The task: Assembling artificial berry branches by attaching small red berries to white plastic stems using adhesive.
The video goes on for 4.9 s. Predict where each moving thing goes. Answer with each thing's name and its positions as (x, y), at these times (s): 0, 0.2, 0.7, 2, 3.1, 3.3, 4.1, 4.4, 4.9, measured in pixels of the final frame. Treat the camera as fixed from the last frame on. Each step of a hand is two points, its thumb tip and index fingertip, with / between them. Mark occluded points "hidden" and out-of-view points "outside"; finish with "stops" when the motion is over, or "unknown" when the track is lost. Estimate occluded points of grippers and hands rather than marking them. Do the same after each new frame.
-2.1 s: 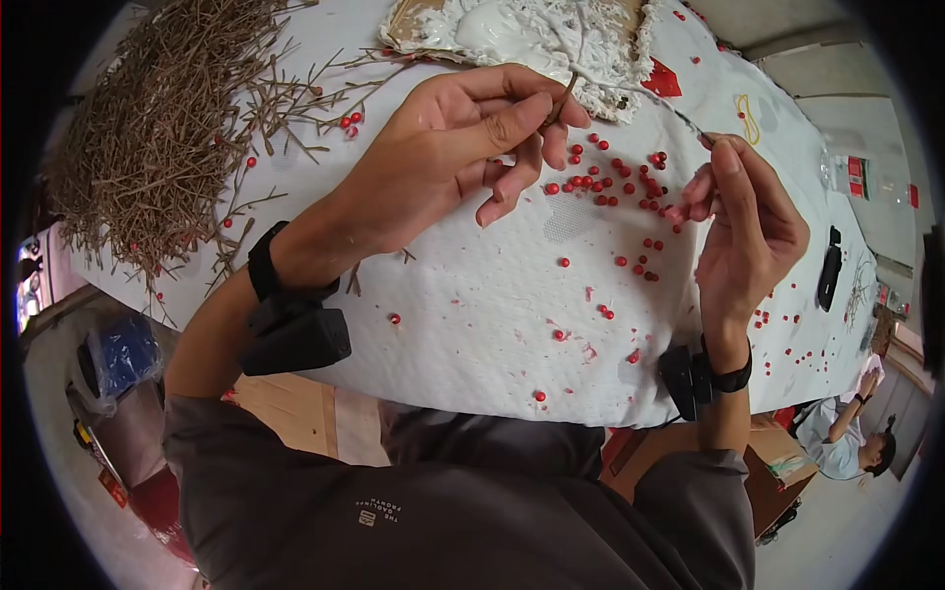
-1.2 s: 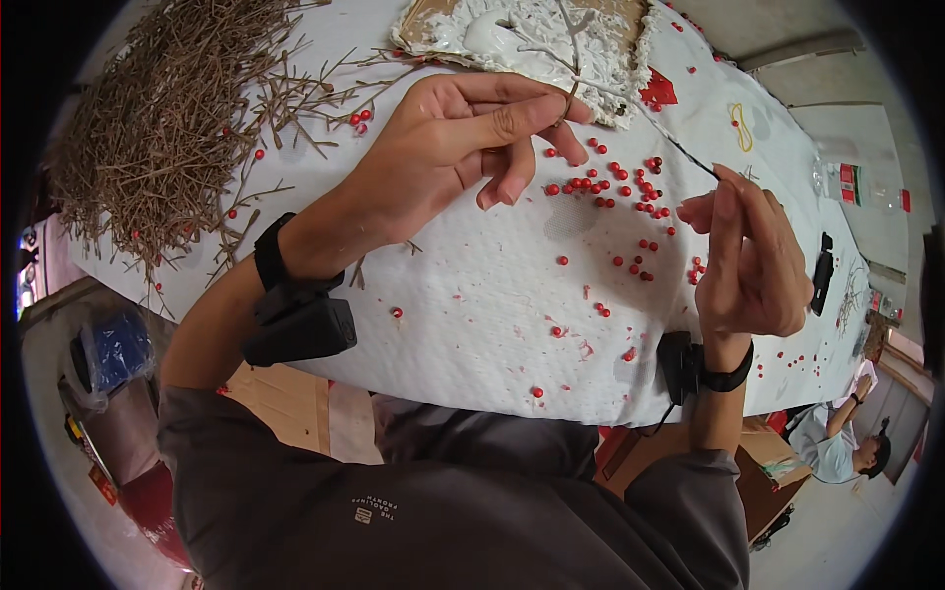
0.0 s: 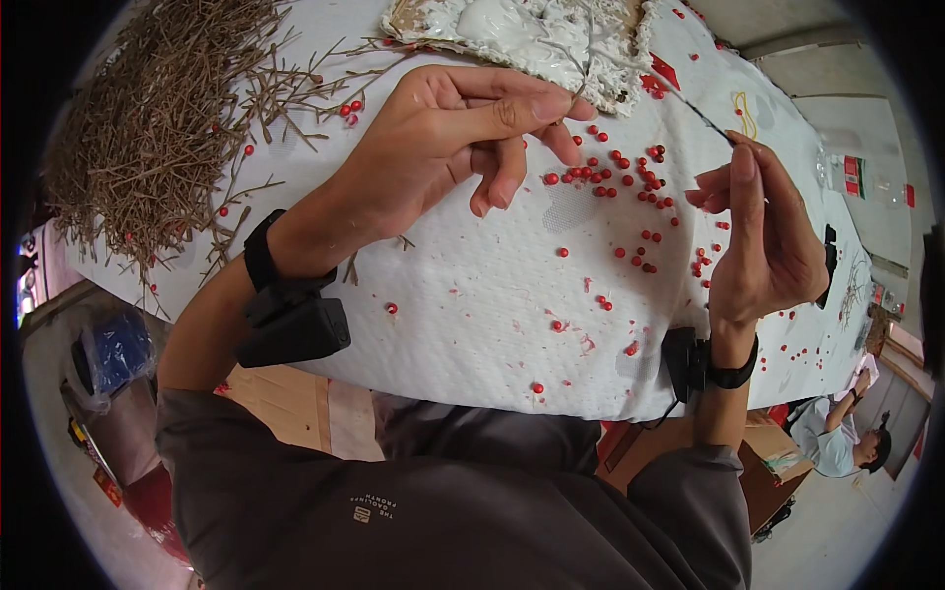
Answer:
branched stem coated in white glue: (585, 62) (581, 62) (601, 60) (771, 249) (641, 454) (618, 474) (681, 401) (699, 354) (729, 461)
thin glue applicator stick: (697, 112) (661, 148) (716, 100) hidden hidden hidden hidden hidden hidden
left hand: (544, 89)/(578, 111) (544, 94)/(576, 108) (543, 93)/(571, 99) (680, 318)/(679, 288) (618, 495)/(611, 489) (592, 514)/(583, 505) (624, 424)/(623, 420) (621, 396)/(630, 393) (691, 465)/(692, 459)
right hand: (743, 159)/(741, 131) (715, 183)/(717, 152) (756, 161)/(758, 135) (705, 316)/(707, 259) (636, 485)/(677, 492) (654, 493)/(702, 489) (652, 441)/(691, 498) (675, 433)/(700, 484) (696, 514)/(687, 514)

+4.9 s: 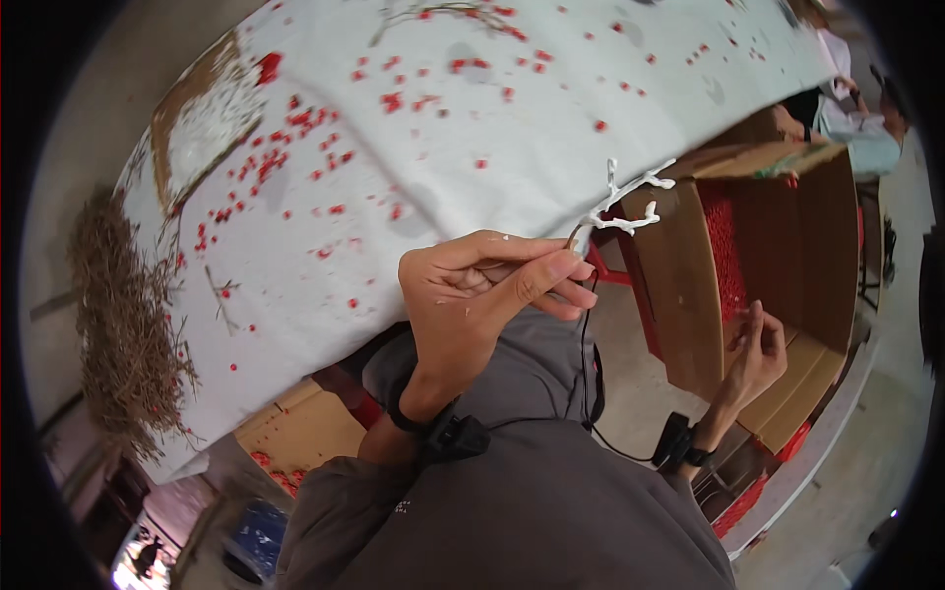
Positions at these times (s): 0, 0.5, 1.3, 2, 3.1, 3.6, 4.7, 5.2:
branched stem coated in white glue: (620, 204) (733, 258) (752, 223) (728, 220) (732, 215) (736, 224) (734, 217) (733, 209)
small white scoop bowl: hidden (760, 251) (784, 249) (802, 248) (766, 265) (741, 266) (778, 243) (702, 273)
left hand: (552, 251)/(560, 244) (703, 269)/(702, 265) (726, 222)/(727, 215) (715, 222)/(710, 217) (714, 218)/(702, 220) (715, 223)/(707, 220) (719, 211)/(715, 204) (719, 213)/(715, 206)
right hand: (757, 302)/(750, 309) (742, 281)/(750, 270) (674, 255)/(673, 232) (768, 267)/(784, 266) (746, 271)/(733, 268) (720, 280)/(743, 270) (749, 252)/(777, 256) (695, 296)/(693, 263)

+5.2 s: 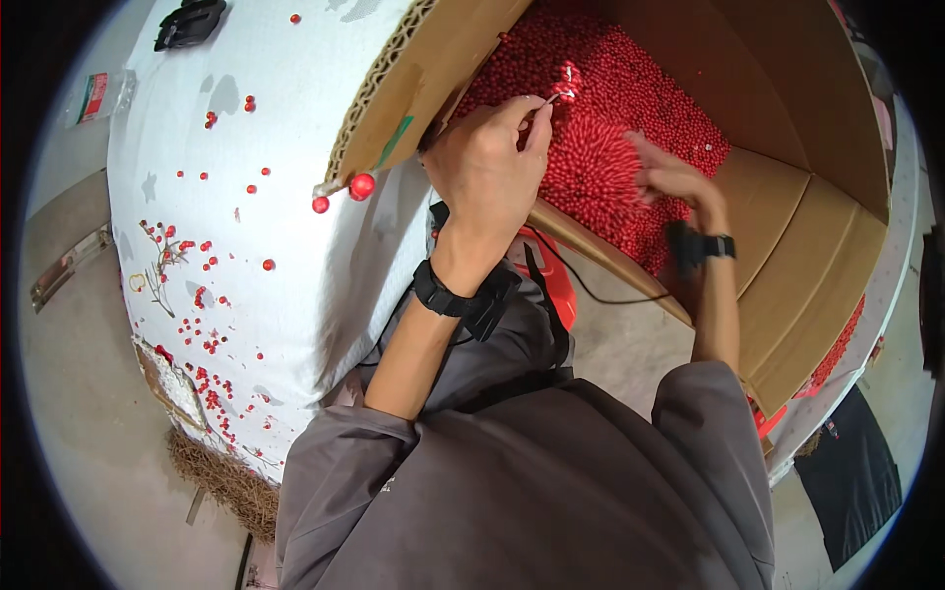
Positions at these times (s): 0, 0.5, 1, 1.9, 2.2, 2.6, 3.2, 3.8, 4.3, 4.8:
branched stem coated in white glue: (567, 83) (572, 100) (591, 95) (593, 81) (579, 88) (577, 81) (573, 71) (569, 87) (566, 71) (588, 92)
small white scoop bowl: (608, 170) (671, 72) (660, 87) (645, 107) (641, 117) (633, 133) (622, 155) (669, 82) (676, 85) (685, 90)
left hand: (544, 109)/(532, 102) (539, 110)/(531, 103) (534, 100)/(528, 95) (541, 97)/(535, 100) (538, 111)/(526, 107) (558, 168)/(554, 148) (532, 88)/(524, 89) (534, 105)/(521, 103) (548, 108)/(526, 104) (551, 121)/(537, 117)
right hand: (636, 180)/(619, 132) (665, 83)/(709, 58) (624, 172)/(599, 131) (652, 118)/(665, 81) (621, 160)/(602, 120) (636, 190)/(617, 167) (638, 152)/(627, 132) (670, 88)/(704, 63) (612, 168)/(602, 141) (698, 99)/(727, 83)

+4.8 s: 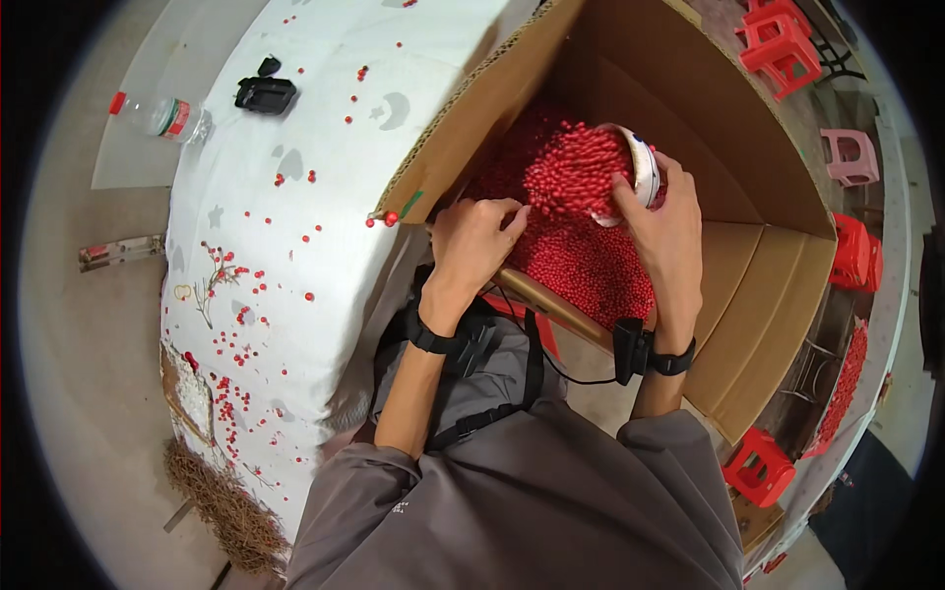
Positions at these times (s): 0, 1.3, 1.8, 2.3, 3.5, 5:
branched stem coated in white glue: (552, 186) (549, 173) (542, 182) (555, 184) (558, 180) (565, 219)
small white scoop bowl: (623, 174) (617, 175) (579, 245) (621, 173) (622, 177) (561, 238)
left hand: (524, 210)/(516, 208) (524, 199)/(514, 201) (516, 190)/(510, 186) (514, 188)/(509, 184) (511, 188)/(504, 184) (495, 248)/(508, 240)
right hand: (630, 179)/(660, 160) (630, 188)/(652, 160) (601, 252)/(597, 244) (631, 184)/(672, 165) (637, 178)/(668, 158) (616, 227)/(633, 234)

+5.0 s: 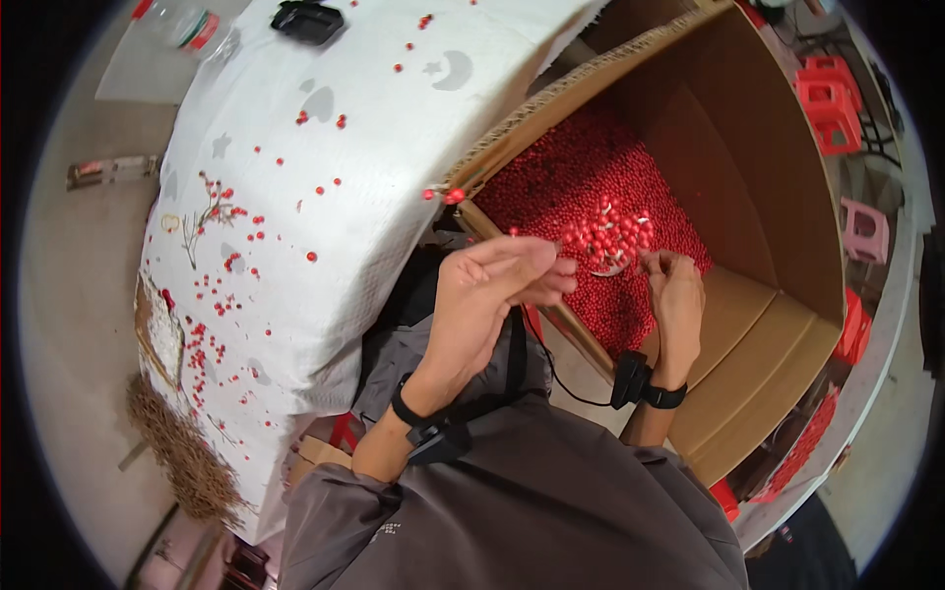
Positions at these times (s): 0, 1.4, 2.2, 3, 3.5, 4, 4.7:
branched stem coated in white glue: (608, 236) (351, 530) (339, 507) (331, 504) stops
left hand: (539, 253)/(550, 246) (369, 504)/(364, 502) (345, 487)/(341, 485) (343, 490)/(342, 485) (308, 512)/(308, 505) (192, 471)/(186, 475) (195, 465)/(191, 465)
right hand: (645, 250)/(657, 261) (252, 392)/(243, 376) (249, 394)/(246, 381) (254, 397)/(252, 383) (260, 399)/(259, 387) (242, 331)/(252, 321) (245, 281)/(260, 279)

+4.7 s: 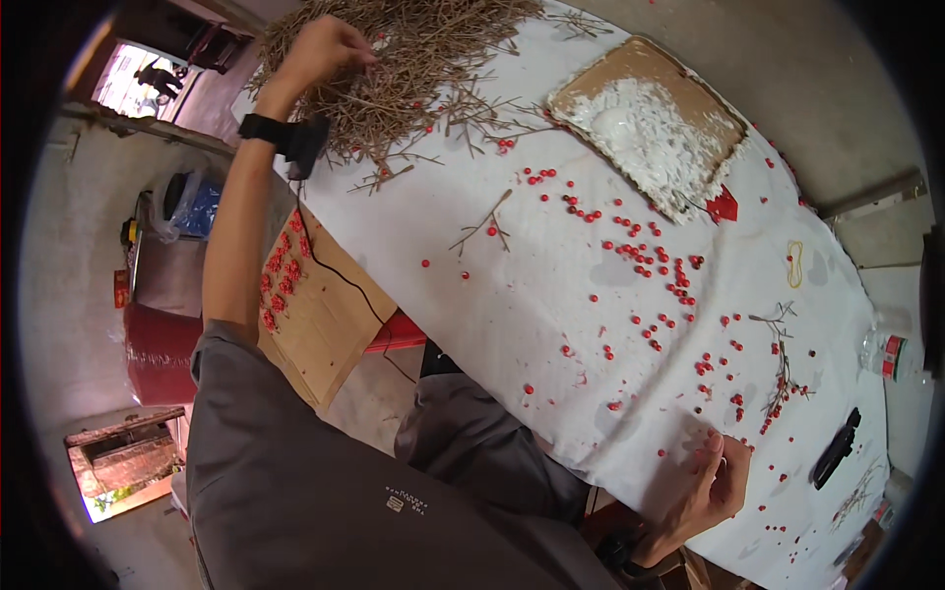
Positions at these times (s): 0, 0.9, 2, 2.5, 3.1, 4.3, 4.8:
brown branched stem: (372, 62) (528, 281) (590, 282) (469, 65) hidden hidden hidden
brown branched stem: hidden hidden (404, 201) (410, 246) (428, 267) (658, 148) (657, 158)
left hand: (370, 57)/(369, 47) (500, 266)/(505, 251) (378, 146)/(387, 157) (381, 245)/(389, 247) (382, 275)/(391, 267) (454, 259)/(455, 252) (447, 256)/(449, 249)
right hand: (722, 436)/(711, 441) (617, 350)/(658, 302) (612, 336)/(620, 309) (501, 86)/(515, 64) (470, 322)/(465, 285) (699, 161)/(698, 147) (708, 179)/(693, 160)

